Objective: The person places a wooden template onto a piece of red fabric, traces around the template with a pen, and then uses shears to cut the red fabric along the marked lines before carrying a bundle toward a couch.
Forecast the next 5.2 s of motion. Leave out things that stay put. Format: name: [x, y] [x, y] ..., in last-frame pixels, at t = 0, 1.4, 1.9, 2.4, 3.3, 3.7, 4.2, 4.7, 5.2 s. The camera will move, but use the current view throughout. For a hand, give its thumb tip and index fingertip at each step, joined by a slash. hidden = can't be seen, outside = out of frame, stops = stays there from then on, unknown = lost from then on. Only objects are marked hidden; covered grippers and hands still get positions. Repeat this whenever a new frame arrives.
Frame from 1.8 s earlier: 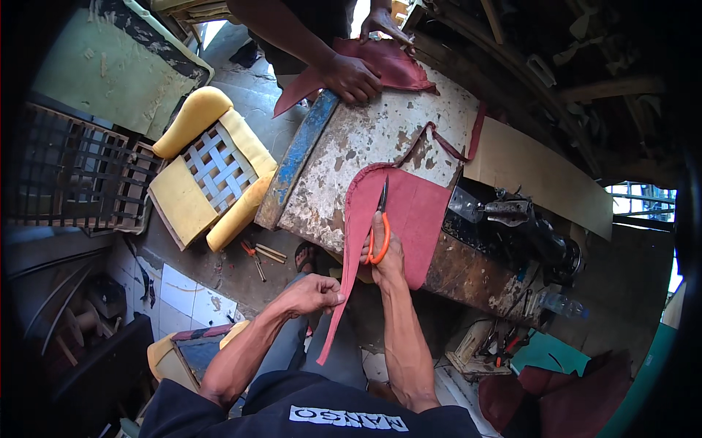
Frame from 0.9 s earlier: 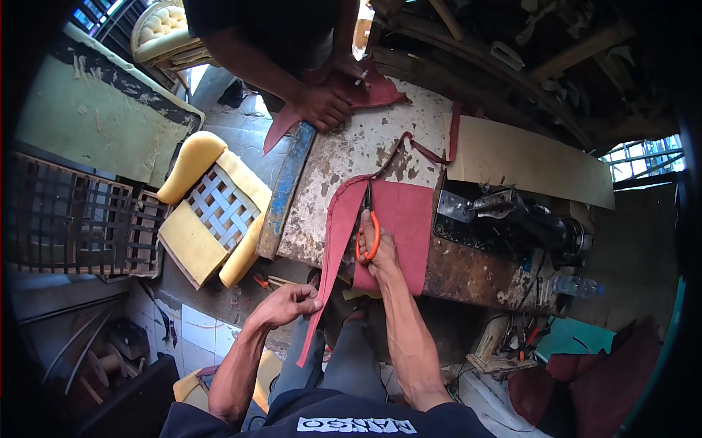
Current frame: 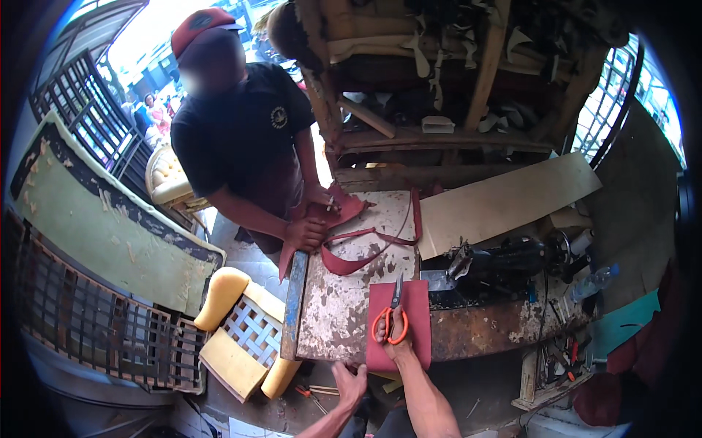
orange-handled shears: [393, 312] [466, 365] [424, 413] [413, 404] [410, 395] [408, 395] stops
long red fabric panel: [404, 315] [387, 274] [386, 300] [383, 302] [382, 303] [380, 303] [381, 304] [382, 310] [383, 314]
left hand: [363, 363]/[348, 361] [372, 329]/[371, 328] [385, 362]/[389, 365] [384, 365]/[384, 365] [382, 365]/[383, 364] [383, 365]/[382, 361] [383, 367]/[382, 363] [383, 364]/[382, 365] [385, 369]/[385, 369]
right hand: [402, 303]/[385, 312] [455, 371]/[462, 373] [416, 418]/[423, 418] [405, 409]/[414, 411] [401, 399]/[407, 402] [399, 399]/[407, 404] [397, 395]/[405, 398] [397, 398]/[404, 405] [396, 398]/[401, 405]

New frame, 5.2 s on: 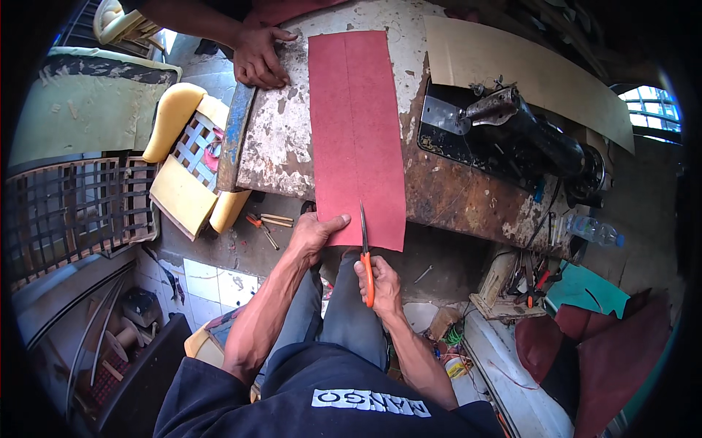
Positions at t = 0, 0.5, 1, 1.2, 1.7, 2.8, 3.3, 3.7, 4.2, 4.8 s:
orange-handled shears: [366, 255] [364, 253] [367, 247] [368, 238] [369, 232] [369, 217] [369, 205] [371, 199] [369, 190] [386, 151]
long red fabric panel: [358, 137] [355, 139] [362, 141] [363, 145] [364, 147] [364, 149] [364, 150] [365, 152] [364, 153] [372, 131]
left hand: [347, 214]/[347, 213] [346, 221]/[346, 218] [348, 226]/[350, 223] [348, 233]/[350, 230] [349, 240]/[350, 233] [348, 246]/[347, 239] [347, 247]/[349, 243] [348, 250]/[350, 245] [347, 251]/[349, 251] [338, 211]/[325, 193]
right hand: [355, 259]/[360, 266] [353, 256]/[358, 263] [356, 249]/[361, 258] [357, 242]/[360, 248] [357, 233]/[361, 244] [357, 215]/[360, 228] [359, 204]/[360, 221] [361, 194]/[362, 212] [361, 184]/[364, 205] [386, 138]/[379, 160]

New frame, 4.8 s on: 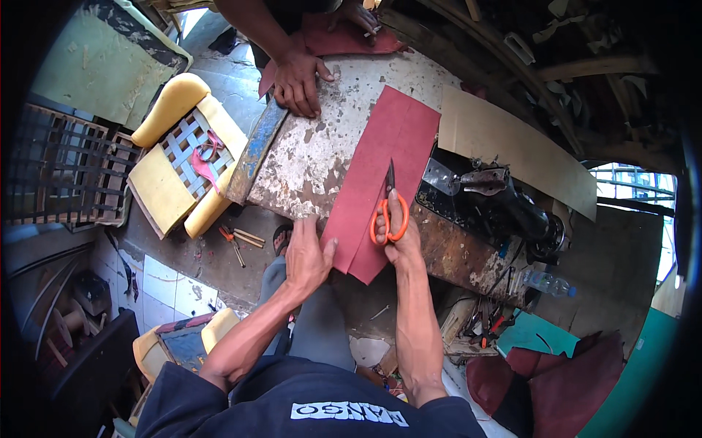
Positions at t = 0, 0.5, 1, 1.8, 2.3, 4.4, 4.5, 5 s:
orange-handled shears: [391, 201] [392, 175] [390, 177] [396, 166] [397, 160] [408, 129] [408, 127] [414, 121]
long red fabric panel: [381, 181] [383, 172] [385, 165] hidden hidden [384, 166] stops
right hand: [394, 190]/[381, 207] [388, 169]/[381, 189] [389, 163]/[380, 183] [395, 152]/[386, 171] [397, 145]/[389, 165] [409, 107]/[402, 128] [410, 106]/[403, 128] [414, 100]/[407, 122]

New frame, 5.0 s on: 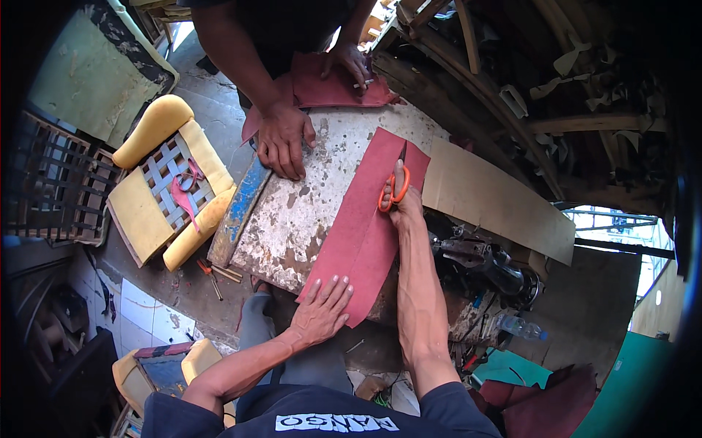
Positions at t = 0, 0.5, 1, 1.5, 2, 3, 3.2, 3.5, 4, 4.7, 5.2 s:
orange-handled shears: [396, 178] [400, 154] [394, 166] [400, 154] [380, 160] [404, 344] [407, 321] [382, 359] [374, 371] stops
long red fabric panel: [364, 223] [360, 218] [362, 222] [369, 217] [353, 218] [372, 221] [378, 231] [379, 231] [380, 257] stops
left hand: [344, 312]/[348, 284] [345, 304]/[348, 275] [344, 306]/[347, 277] [347, 301]/[350, 272] [338, 299]/[343, 271] [328, 291]/[326, 294] [343, 308]/[340, 309] [370, 318]/[368, 318] [379, 337]/[376, 337] [375, 338]/[374, 339] [372, 337]/[373, 341]
right hand: [397, 157]/[389, 177] [403, 130]/[397, 150] [395, 144]/[388, 168] [396, 136]/[391, 157] [390, 161]/[384, 177] [399, 346]/[409, 343] [403, 327]/[411, 326] [375, 362]/[378, 364] [366, 375]/[372, 373] stops

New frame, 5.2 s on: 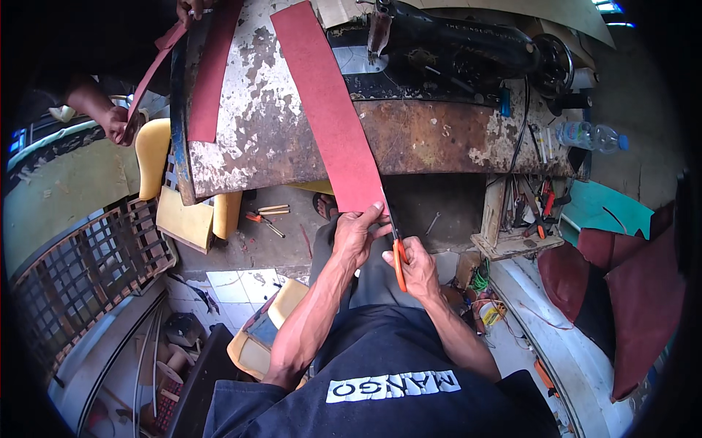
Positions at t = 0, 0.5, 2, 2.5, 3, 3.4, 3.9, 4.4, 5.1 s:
long red fabric panel: [331, 109] [331, 111] [334, 125] [334, 123] [335, 128] [333, 133] [334, 137] [334, 140] [337, 147]
left hand: [377, 201]/[382, 205] [373, 205]/[378, 205] [362, 205]/[364, 195] [363, 204]/[364, 193] [364, 211]/[365, 200] [365, 216]/[366, 205] [366, 223]/[367, 211] [368, 225]/[369, 214] [369, 235]/[372, 223]

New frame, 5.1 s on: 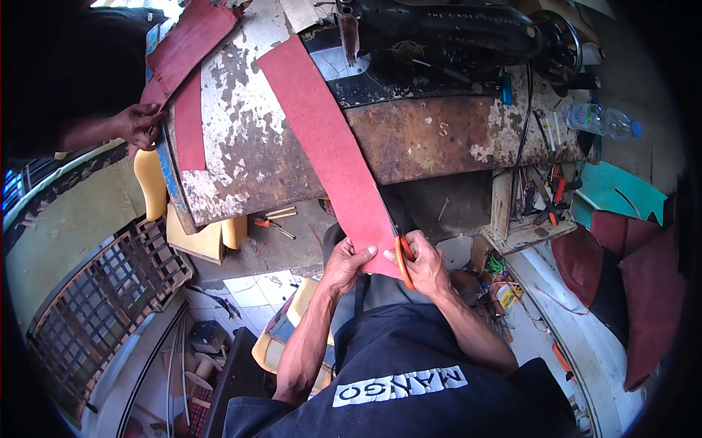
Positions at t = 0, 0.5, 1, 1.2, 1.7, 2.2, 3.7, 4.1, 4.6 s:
orange-handled shears: [398, 240] [399, 237] [400, 237] [398, 235] [400, 232] [397, 222] stops
long red fabric panel: [331, 155] [334, 157] [335, 155] [332, 159] [336, 162] [347, 169] [341, 169] [344, 173] [346, 179]
left hand: [374, 244]/[376, 231] [363, 209]/[369, 203] [365, 216]/[369, 209] [365, 221]/[371, 214] [373, 227]/[378, 221] [375, 231]/[381, 225] [374, 230]/[380, 224] [375, 235]/[380, 229] [377, 246]/[381, 236]
right hand: [388, 252]/[405, 246] [388, 249]/[404, 246] [387, 250]/[406, 247] [387, 248]/[406, 244] [385, 244]/[404, 236] [384, 232]/[402, 225] [385, 237]/[403, 228] [386, 233]/[404, 224] [383, 229]/[402, 226]

